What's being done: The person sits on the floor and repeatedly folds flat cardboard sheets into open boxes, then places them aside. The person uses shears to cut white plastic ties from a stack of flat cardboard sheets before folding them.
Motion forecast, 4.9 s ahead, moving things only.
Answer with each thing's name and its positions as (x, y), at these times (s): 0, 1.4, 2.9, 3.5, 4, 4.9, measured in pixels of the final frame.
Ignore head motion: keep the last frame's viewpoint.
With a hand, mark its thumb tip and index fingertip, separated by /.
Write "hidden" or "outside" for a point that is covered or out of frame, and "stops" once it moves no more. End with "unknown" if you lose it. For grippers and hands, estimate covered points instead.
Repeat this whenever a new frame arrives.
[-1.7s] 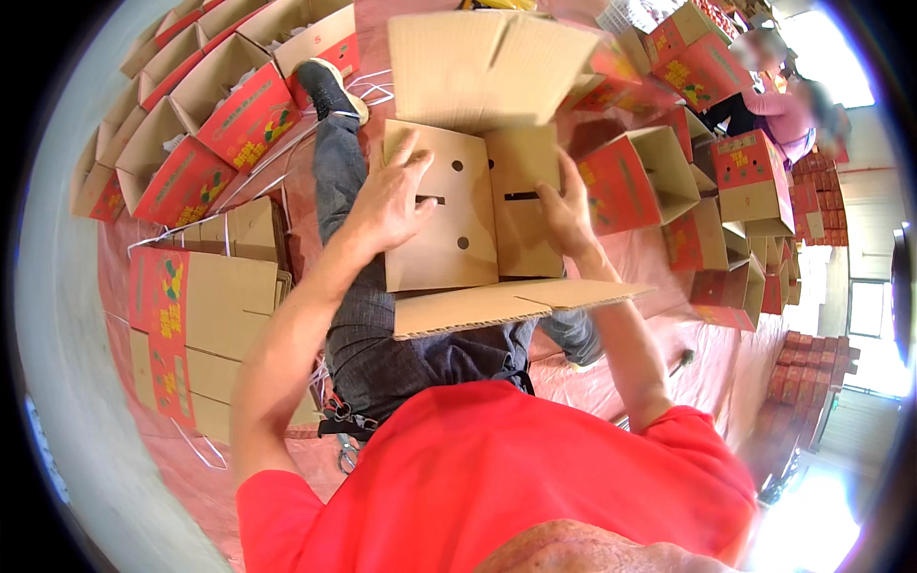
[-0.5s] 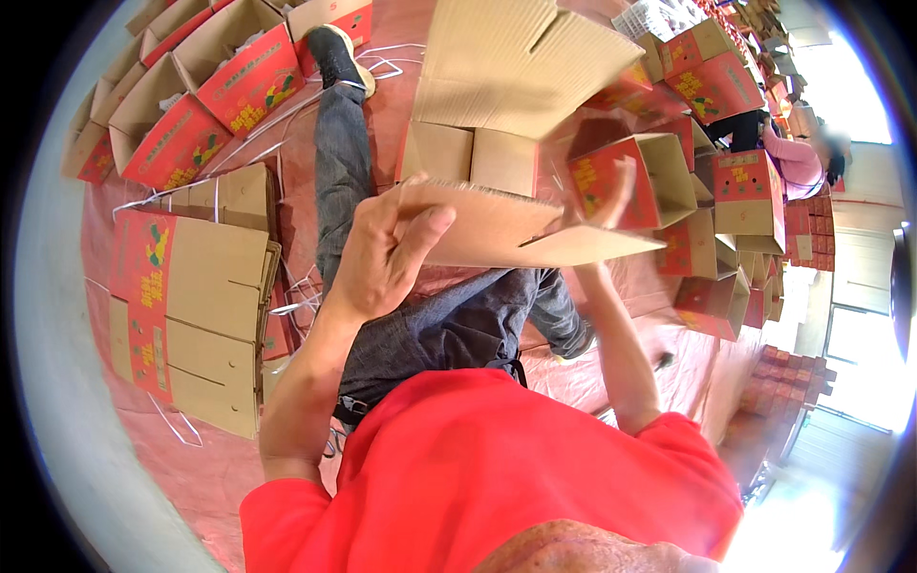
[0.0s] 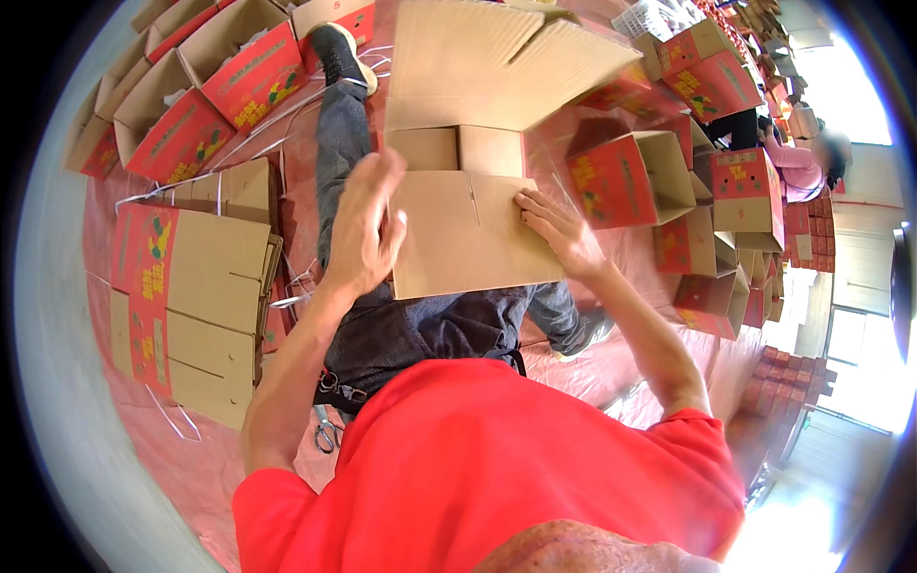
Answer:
red printed cardboard box: (466, 201) (447, 187) (443, 185) (445, 189) (447, 213) (449, 161)
left hand: (414, 214)/(399, 173) (400, 108)/(373, 85) (422, 115)/(411, 69) (423, 136)/(430, 107) (423, 159)/(426, 137) (413, 157)/(367, 116)
right hand: (536, 239)/(528, 213) (492, 186)/(513, 164) (482, 188)/(500, 162) (482, 124)/(490, 96) (479, 153)/(496, 119) (515, 160)/(519, 140)

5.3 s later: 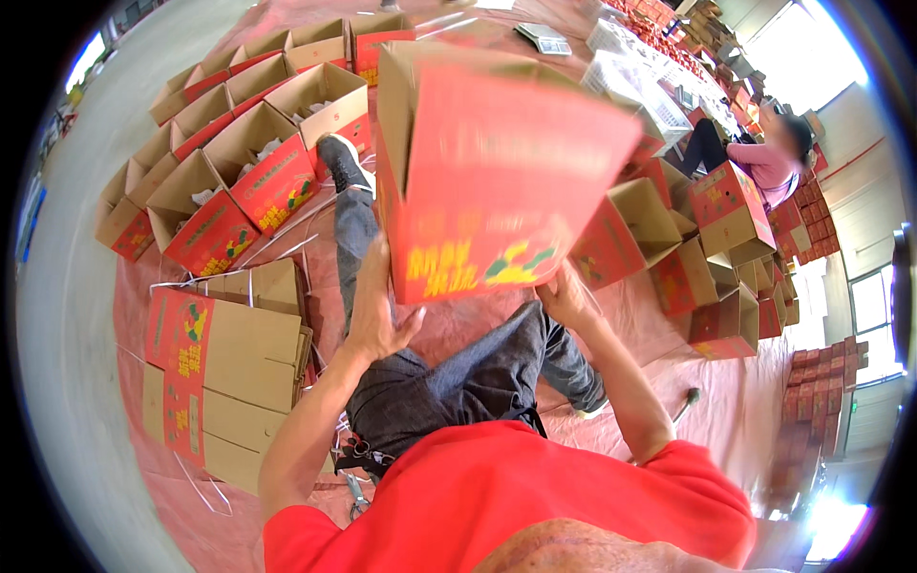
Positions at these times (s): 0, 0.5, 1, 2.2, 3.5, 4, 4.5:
red printed cardboard box: (487, 179) (454, 200) (451, 173) (465, 272) (553, 130) (670, 140) (653, 102)
left hand: (422, 307)/(395, 243) (437, 233)/(393, 195) (442, 245)/(438, 197) (471, 344)/(470, 341) (401, 325)/(395, 306) (343, 332)/(323, 312) (308, 453)/(267, 442)
right hand: (537, 280)/(535, 255) (528, 236)/(556, 214) (473, 291)/(478, 270) (426, 253)/(456, 236) (628, 191)/(626, 196) (533, 225)/(535, 232) (473, 315)/(472, 308)

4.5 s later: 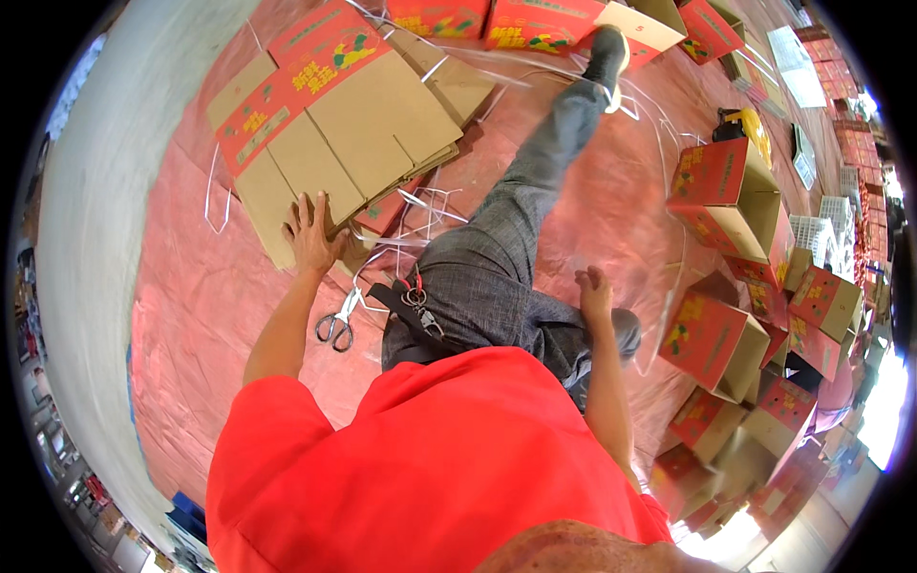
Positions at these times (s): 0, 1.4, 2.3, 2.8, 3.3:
flat red and brown cardboard sheet: (330, 129) (401, 55) (802, 394) (777, 404) (732, 355)
left hand: (346, 232)/(322, 192) (313, 151)/(337, 101) (744, 420)/(782, 415) (713, 364)/(739, 361) (709, 398)/(729, 357)
right hand: (584, 275)/(588, 268) (576, 264)/(583, 257) (814, 420)/(827, 388) (819, 424)/(821, 385) (803, 355)/(790, 321)

